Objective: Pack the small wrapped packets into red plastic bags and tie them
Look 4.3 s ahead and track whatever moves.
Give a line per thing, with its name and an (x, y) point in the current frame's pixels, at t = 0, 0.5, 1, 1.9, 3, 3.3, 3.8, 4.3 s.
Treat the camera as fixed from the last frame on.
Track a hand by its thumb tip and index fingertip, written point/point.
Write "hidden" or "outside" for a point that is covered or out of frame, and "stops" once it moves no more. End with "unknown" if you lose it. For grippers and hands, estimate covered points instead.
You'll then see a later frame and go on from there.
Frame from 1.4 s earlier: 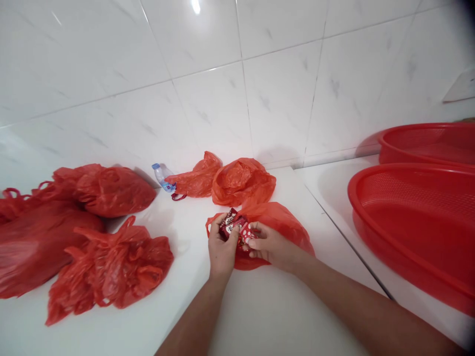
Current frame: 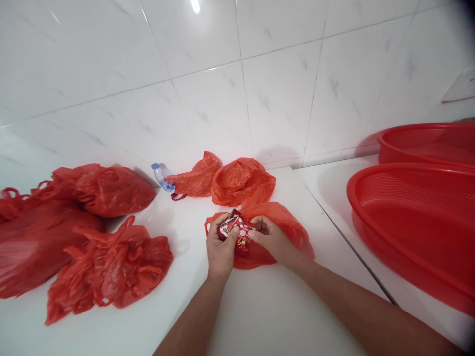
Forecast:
red packet with white dots: (244, 229) (237, 227) (226, 224) (239, 233) (243, 236) (247, 243) (251, 250) (253, 247)
red packet with gold lettering: (243, 244) (242, 252) (267, 213) (252, 230) (255, 233) (260, 232) (259, 227) (276, 218)
dark red packet with white label: (225, 229) (218, 228) (210, 225) (221, 227) (228, 228) (236, 232) (244, 232) (244, 234)
dark red packet with white label: (233, 217) (226, 214) (213, 215) (225, 221) (234, 222) hidden hidden hidden
left hand: (237, 227)/(229, 216) (228, 223)/(220, 214) (216, 222)/(210, 213) (227, 225)/(226, 217) (233, 230)/(231, 222) (240, 233)/(237, 221) (251, 238)/(248, 219) (249, 244)/(249, 228)
right hand: (249, 233)/(252, 228) (246, 253)/(234, 245) (268, 216)/(264, 210) (258, 222)/(255, 223) (265, 224)/(264, 229) (267, 224)/(263, 220) (265, 227)/(265, 228) (280, 212)/(280, 220)

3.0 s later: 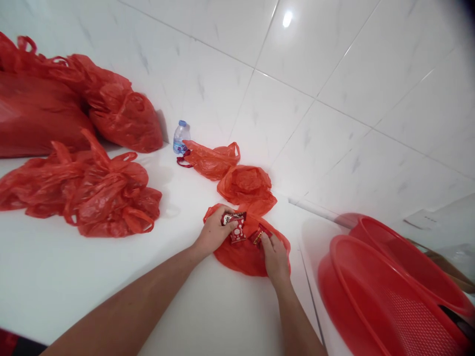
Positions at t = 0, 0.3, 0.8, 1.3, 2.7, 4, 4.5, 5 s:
red packet with white dots: (237, 232) (236, 239) (237, 247) (242, 246) (237, 245) stops
red packet with gold lettering: (258, 236) (259, 237) (259, 233) (277, 233) (259, 239) (250, 230) (250, 234) (256, 234)
dark red packet with white label: (228, 219) (231, 225) (238, 229) (239, 231) (238, 226) hidden (240, 226) (241, 225)
dark red packet with white label: (238, 217) hidden hidden hidden (231, 229) hidden hidden hidden
left hand: (235, 223)/(235, 215) (237, 228)/(238, 217) (245, 238)/(248, 220) (243, 242)/(248, 229) (234, 233)/(238, 219) (248, 225)/(245, 227) (241, 223)/(243, 224) (243, 237)/(246, 231)
right hand: (263, 233)/(258, 236) (264, 233)/(257, 228) (261, 235)/(256, 235) (279, 231)/(273, 237) (265, 234)/(260, 239) (255, 238)/(257, 243) (256, 240)/(262, 252) (264, 238)/(265, 249)

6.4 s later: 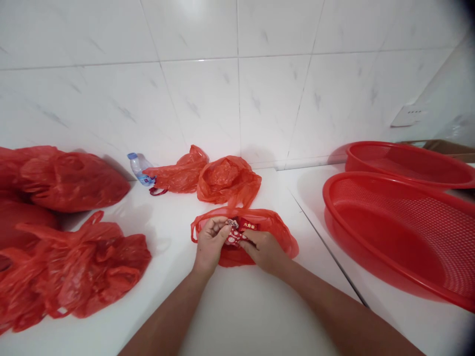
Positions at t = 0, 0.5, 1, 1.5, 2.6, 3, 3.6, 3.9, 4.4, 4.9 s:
red packet with white dots: (235, 236) (240, 234) (249, 242) (252, 241) (250, 244) stops
dark red packet with white label: (229, 223) (226, 229) (224, 234) (225, 230) (243, 229) (245, 228) (247, 225) (253, 216) (259, 221) (259, 221)
left hand: (231, 226)/(228, 221) (232, 229)/(233, 231) (231, 237)/(228, 224) (234, 231)/(228, 217) (226, 235)/(240, 231) (233, 234)/(235, 219) (235, 234)/(232, 219) (227, 229)/(229, 222) (232, 238)/(232, 225) (226, 251)/(226, 233)
right hand: (243, 242)/(245, 250) (244, 239)/(244, 239) (258, 240)/(263, 242) (245, 243)/(249, 239) (253, 223)/(258, 240) (253, 226)/(251, 233) (249, 230)/(246, 226) (262, 221)/(258, 220) (271, 223)/(264, 224) (254, 230)/(251, 230)

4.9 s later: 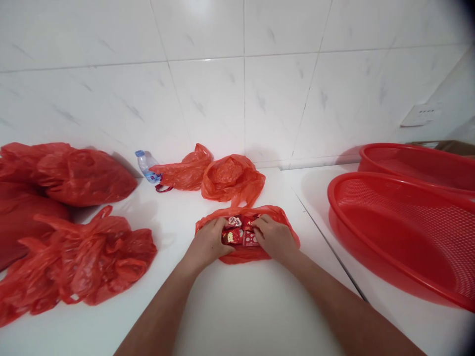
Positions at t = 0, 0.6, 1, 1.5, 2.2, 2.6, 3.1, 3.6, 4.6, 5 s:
dark red packet with white label: (235, 222) (235, 222) (235, 222) (235, 222) (235, 222) (226, 219) (224, 218) (225, 222) stops
red packet with round white logo: (239, 234) (239, 235) (238, 235) (238, 235) (238, 235) (238, 235) (237, 235) (237, 236) (239, 237) (246, 228)
left hand: (229, 247)/(230, 230) (239, 243)/(242, 224) (235, 235)/(240, 236) (217, 228)/(220, 238) (232, 229)/(234, 213) (224, 222)/(229, 215) (221, 222)/(224, 211) (223, 226)/(223, 220) (215, 227)/(225, 218) (215, 226)/(225, 215)
right hand: (257, 228)/(254, 228) (246, 237)/(253, 240) (250, 234)/(252, 241) (251, 235)/(247, 240) (250, 238)/(247, 242) (251, 238)/(247, 241) (244, 237)/(243, 238) (240, 247)/(237, 236) (242, 241)/(242, 223) (247, 233)/(249, 226)

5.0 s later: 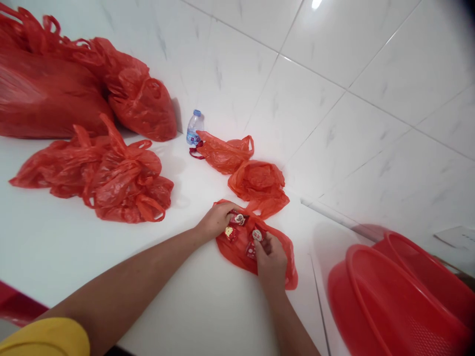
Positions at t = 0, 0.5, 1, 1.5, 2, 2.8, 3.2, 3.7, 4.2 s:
red packet with white dots: (252, 252) (252, 252) (252, 252) (252, 252) (252, 252) (252, 252) (252, 252) (252, 252) (259, 261)
red packet with round white logo: (257, 235) (258, 235) (252, 237) (250, 239) (247, 236) (243, 238) stops
left hand: (230, 216)/(244, 212) (235, 216)/(246, 213) (248, 234)/(257, 226) (247, 237)/(257, 235) (245, 232)/(252, 237) (235, 221)/(243, 216) (235, 216)/(247, 212) (230, 208)/(235, 195) (224, 206)/(227, 187)
right hand: (257, 240)/(260, 235) (260, 239)/(262, 236) (260, 241)/(257, 235) (260, 241)/(256, 235) (263, 242)/(263, 246) (263, 243)/(262, 239) (262, 242)/(261, 235) (291, 241)/(293, 239) (296, 270)/(292, 272)

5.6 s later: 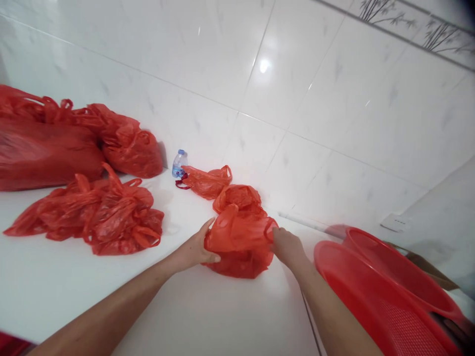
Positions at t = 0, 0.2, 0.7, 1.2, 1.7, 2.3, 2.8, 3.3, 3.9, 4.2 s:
red plastic bag: (238, 243) (241, 244) (239, 250) (242, 250) (239, 252) (246, 253) (242, 253) (242, 260) stops
left hand: (224, 258)/(220, 216) (229, 254)/(233, 222) (224, 256)/(227, 232) (223, 239)/(228, 231) (223, 232)/(226, 225) (237, 225)/(240, 224) unknown
right hand: (273, 242)/(273, 238) (274, 233)/(276, 229) (278, 253)/(274, 257) (304, 240)/(299, 220) (269, 244)/(261, 237) (276, 224)/(271, 223) (253, 222)/(242, 224) (250, 228)/(252, 243) (251, 231)/(242, 226) (242, 239)/(243, 230)

